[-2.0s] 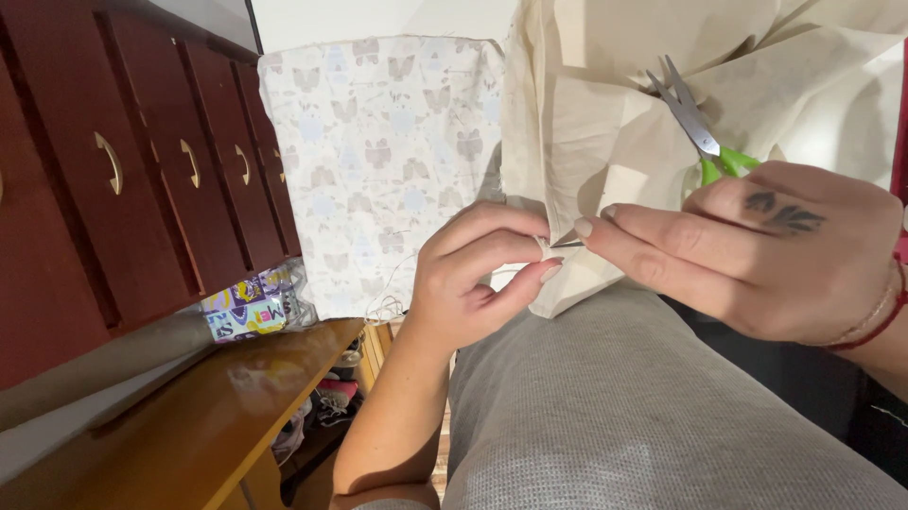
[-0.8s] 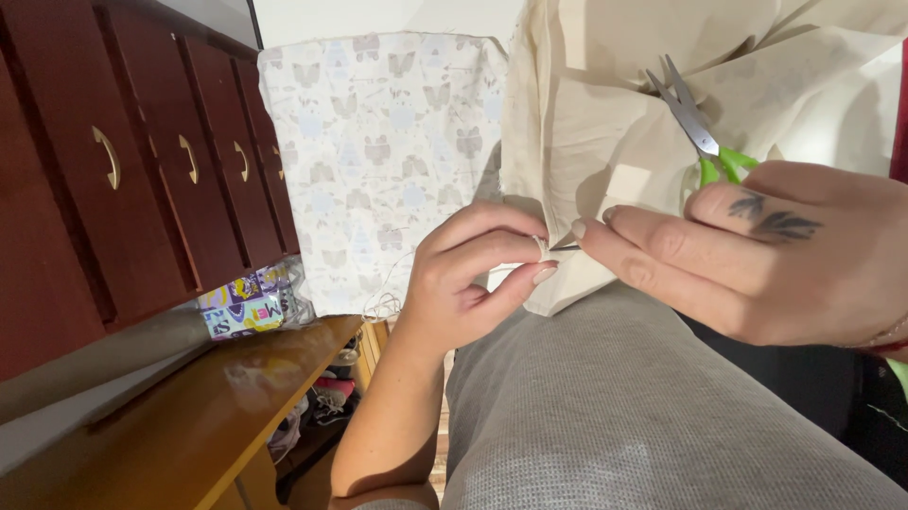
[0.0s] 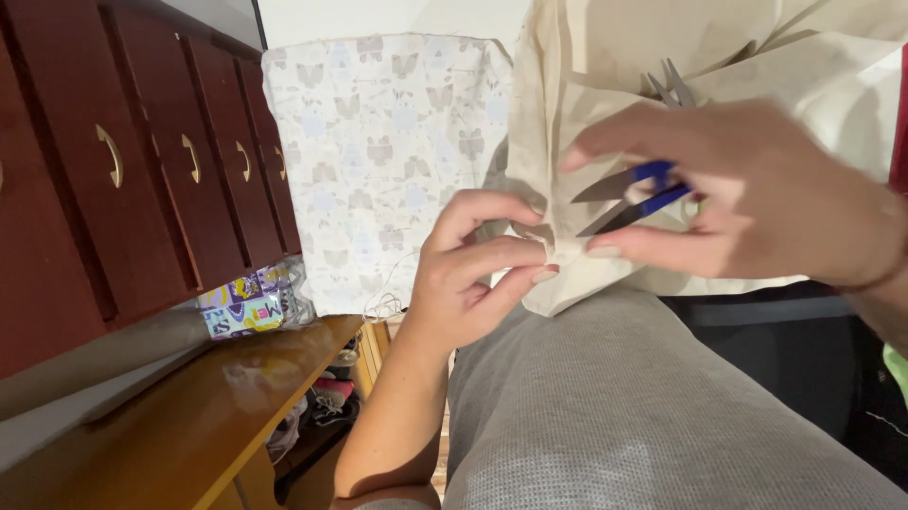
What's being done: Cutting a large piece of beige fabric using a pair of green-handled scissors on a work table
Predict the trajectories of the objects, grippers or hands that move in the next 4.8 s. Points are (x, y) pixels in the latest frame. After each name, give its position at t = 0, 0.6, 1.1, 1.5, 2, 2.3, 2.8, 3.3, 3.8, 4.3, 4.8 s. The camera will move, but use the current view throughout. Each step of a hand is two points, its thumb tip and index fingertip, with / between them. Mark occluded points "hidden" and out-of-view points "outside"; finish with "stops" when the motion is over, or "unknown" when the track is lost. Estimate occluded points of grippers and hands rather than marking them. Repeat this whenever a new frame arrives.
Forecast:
large beige fabric: (631, 92) (629, 104) (629, 94) (640, 123) (637, 122) (639, 120) (637, 101) (637, 101) (636, 115) (643, 122) (642, 124)
blue thread snips: (641, 195) (611, 206) (622, 189) (576, 248) (565, 247) (564, 246) (608, 214) (589, 205) (578, 238) (562, 252) (565, 256)
left hand: (547, 263)/(554, 254) (541, 253)/(543, 252) (546, 265)/(548, 262) (546, 263)/(550, 267) (548, 265)/(549, 265) (543, 262)/(544, 266) (541, 261)/(545, 255) (535, 252)/(538, 248) (532, 269)/(531, 265) (540, 272)/(534, 273) (543, 274)/(538, 275)
right hand: (601, 253)/(573, 163) (592, 203)/(590, 206) (580, 246)/(582, 171) (607, 238)/(607, 231) (641, 242)/(585, 236) (657, 253)/(584, 238) (585, 237)/(553, 222) (574, 194)/(561, 192) (586, 270)/(593, 209) (616, 240)/(584, 232) (623, 233)/(587, 234)

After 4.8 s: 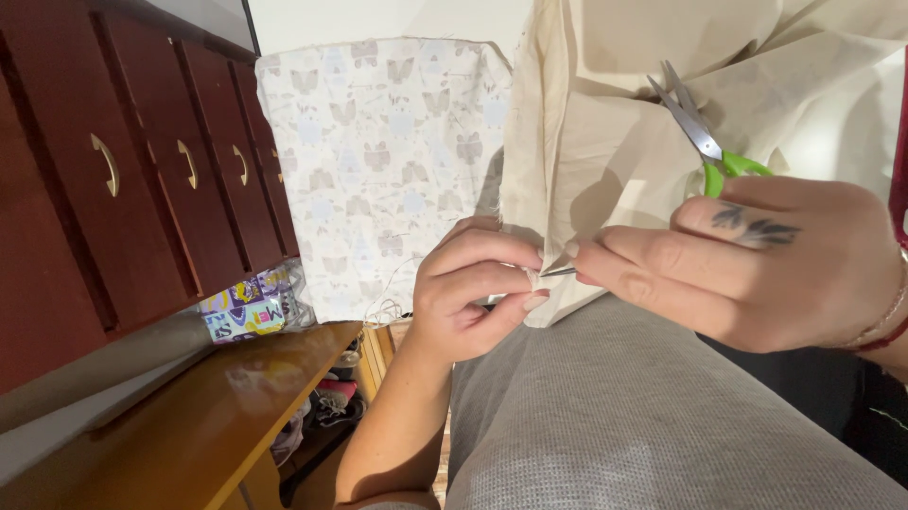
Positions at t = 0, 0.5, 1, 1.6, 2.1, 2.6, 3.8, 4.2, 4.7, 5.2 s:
large beige fabric: (638, 135) (637, 133) (635, 134) (643, 135) (642, 134) (642, 135) (645, 137) (647, 122) (641, 116) (618, 117)
blue thread snips: (562, 271) (559, 267) (556, 267) (565, 273) (564, 270) (568, 275) (561, 272) (590, 251) (569, 224) (860, 120)
left hand: (540, 288)/(535, 288) (537, 286)/(535, 284) (535, 285)/(538, 288) (542, 289)/(536, 290) (540, 293)/(535, 291) (539, 292)/(539, 292) (537, 293)/(534, 294) (534, 292)/(540, 289) (507, 260)/(512, 256) (397, 211)/(403, 216)
right hand: (620, 248)/(584, 248) (627, 247)/(581, 243) (631, 259)/(575, 245) (632, 259)/(594, 250) (636, 254)/(594, 244) (648, 269)/(597, 251) (665, 249)/(589, 249) (579, 261)/(548, 240) (559, 213)/(548, 220) (838, 126)/(870, 86)

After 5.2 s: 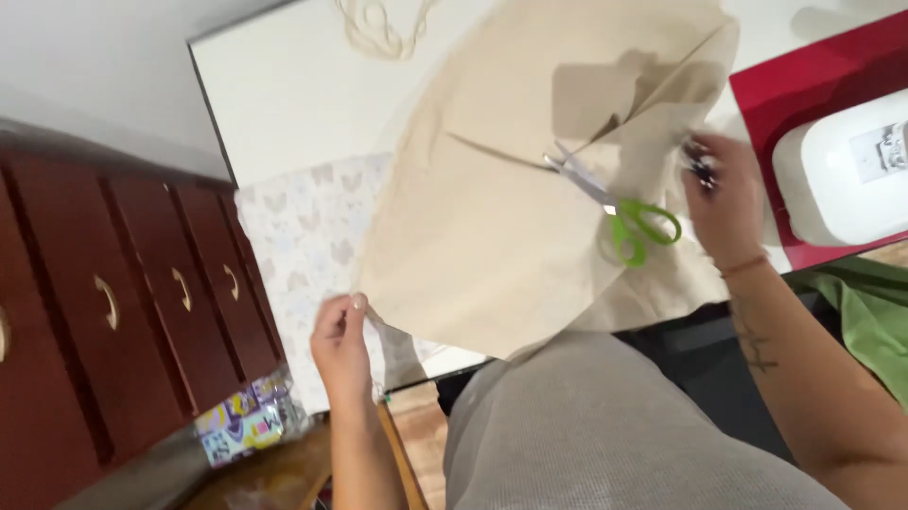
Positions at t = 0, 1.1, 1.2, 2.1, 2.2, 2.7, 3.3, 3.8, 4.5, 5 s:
large beige fabric: (525, 191) (550, 169) (560, 167) (439, 113) (431, 154) (468, 196) (516, 227) (555, 263) (581, 331) (581, 350)
green-handled scissors: (613, 207) (624, 194) (709, 165) outside outside (677, 201) (579, 266) (616, 309) outside (615, 501)
blue thread snips: (699, 163) (730, 222) (730, 222) (730, 222) (730, 222) hidden hidden hidden hidden hidden
left hand: (359, 299)/(364, 302) (402, 198)/(382, 191) (428, 165)/(405, 160) (328, 259)/(334, 261) (343, 269)/(347, 257) (431, 346)/(426, 364) (492, 342)/(499, 318) (455, 290)/(426, 266) (538, 419)/(537, 412) (527, 434)/(529, 431)
right hand: (690, 169)/(698, 138) (612, 226)/(626, 183) (653, 195)/(682, 158) outside outside (676, 235)/(684, 220) (597, 270)/(559, 234) (610, 300)/(601, 286) outside/(650, 493) outside/(611, 488)

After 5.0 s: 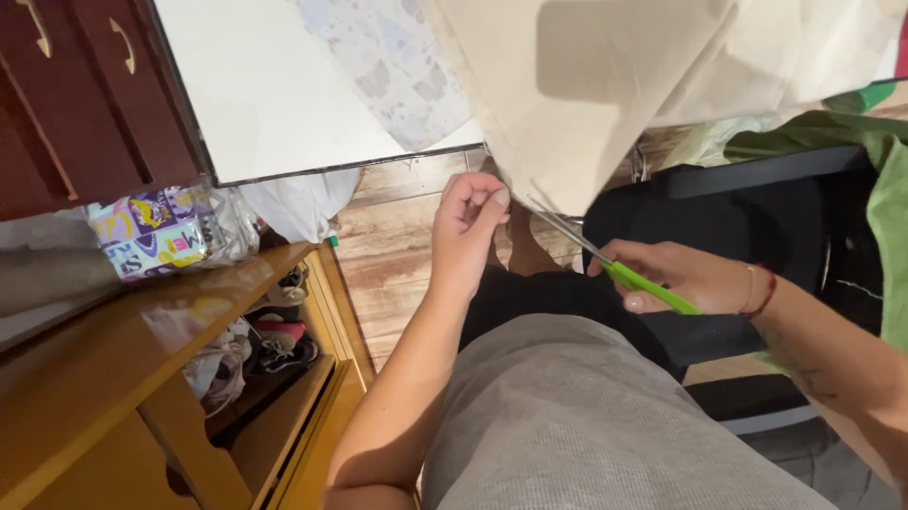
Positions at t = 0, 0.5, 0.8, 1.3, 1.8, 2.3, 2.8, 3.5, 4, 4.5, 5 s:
large beige fabric: (610, 71) (592, 80) (590, 83) (588, 91) (586, 93) (586, 88) (586, 88) (589, 84) (581, 82) stops
green-handled scissors: (610, 265) (596, 243) (605, 246) (592, 243) (590, 240) (589, 233) (593, 240) (587, 248) (586, 253) (581, 238) (580, 244)
left hand: (504, 195)/(508, 192) (531, 212)/(543, 218) (540, 212)/(545, 212) (548, 222)/(549, 226) (536, 218)/(545, 214) (540, 215)/(544, 210) (544, 217)/(544, 212) (545, 220)/(545, 217) stops
right hand: (622, 305)/(590, 279) (605, 278)/(583, 262) (616, 280)/(593, 266) (599, 280)/(581, 258) (598, 275)/(583, 259) (597, 267)/(587, 256) (594, 275)/(592, 265) (586, 282)/(581, 270) (583, 278)/(573, 269) (579, 267)/(573, 254) (576, 272)/(573, 268)

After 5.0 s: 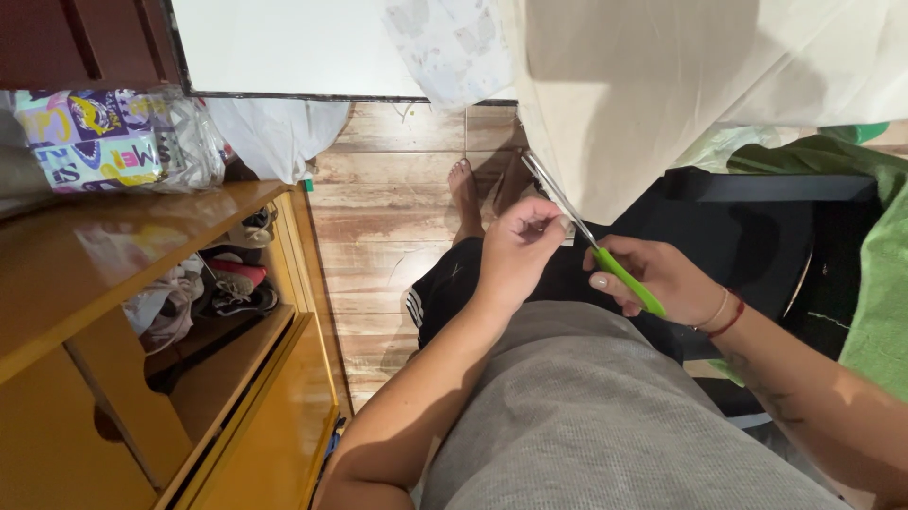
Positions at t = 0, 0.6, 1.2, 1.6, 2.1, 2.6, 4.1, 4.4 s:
large beige fabric: (638, 71) (647, 68) (654, 70) (648, 67) (653, 69) (660, 53) (652, 30) (655, 19)
green-handled scissors: (597, 251) (584, 244) (581, 252) (597, 287) (643, 278) (582, 238) (568, 220) (572, 202)
left hand: (566, 223)/(566, 218) (522, 204)/(531, 210) (554, 196)/(552, 204) (540, 169)/(550, 173) (552, 201)/(556, 209) (568, 208)/(563, 211) (560, 204)/(556, 212) (557, 210)/(554, 213)
right hand: (589, 281)/(583, 274) (575, 271)/(568, 271) (568, 279)/(567, 282) (593, 318)/(581, 304) (649, 306)/(627, 314) (569, 275)/(567, 259) (550, 246)/(548, 249) (550, 228)/(548, 235)

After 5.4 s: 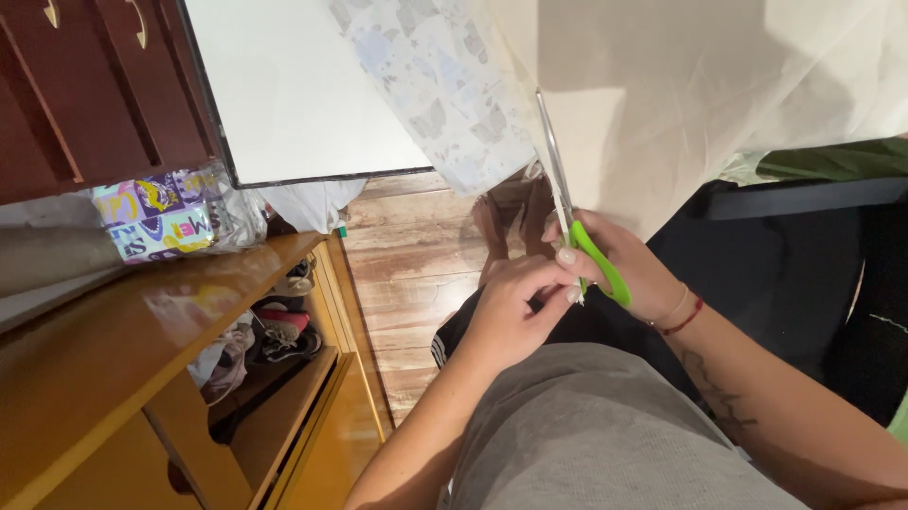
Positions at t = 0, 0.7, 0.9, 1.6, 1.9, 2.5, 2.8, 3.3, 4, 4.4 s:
large beige fabric: (653, 85) (656, 75) (661, 70) (673, 61) (679, 42) (693, 18) (661, 12) (646, 18) (648, 4) outside
green-handled scissors: (572, 222) (566, 215) (560, 193) (556, 199) (552, 199) (548, 190) (547, 182) (548, 182) (540, 154) (538, 151)
left hand: (576, 287)/(572, 291) (574, 290)/(570, 294) (573, 295)/(570, 297) (513, 292)/(518, 285) (487, 160)/(486, 154) (522, 145)/(527, 159) (523, 144)/(530, 159) (526, 149)/(526, 163) (519, 158)/(521, 172) (487, 92)/(492, 119)
right hand: (551, 247)/(553, 242) (546, 239)/(555, 246) (538, 217)/(539, 220) (538, 224)/(543, 230) (535, 223)/(540, 228) (530, 217)/(531, 219) (525, 209)/(525, 211) (528, 210)/(535, 218) (515, 176)/(529, 188) (520, 181)/(531, 191)

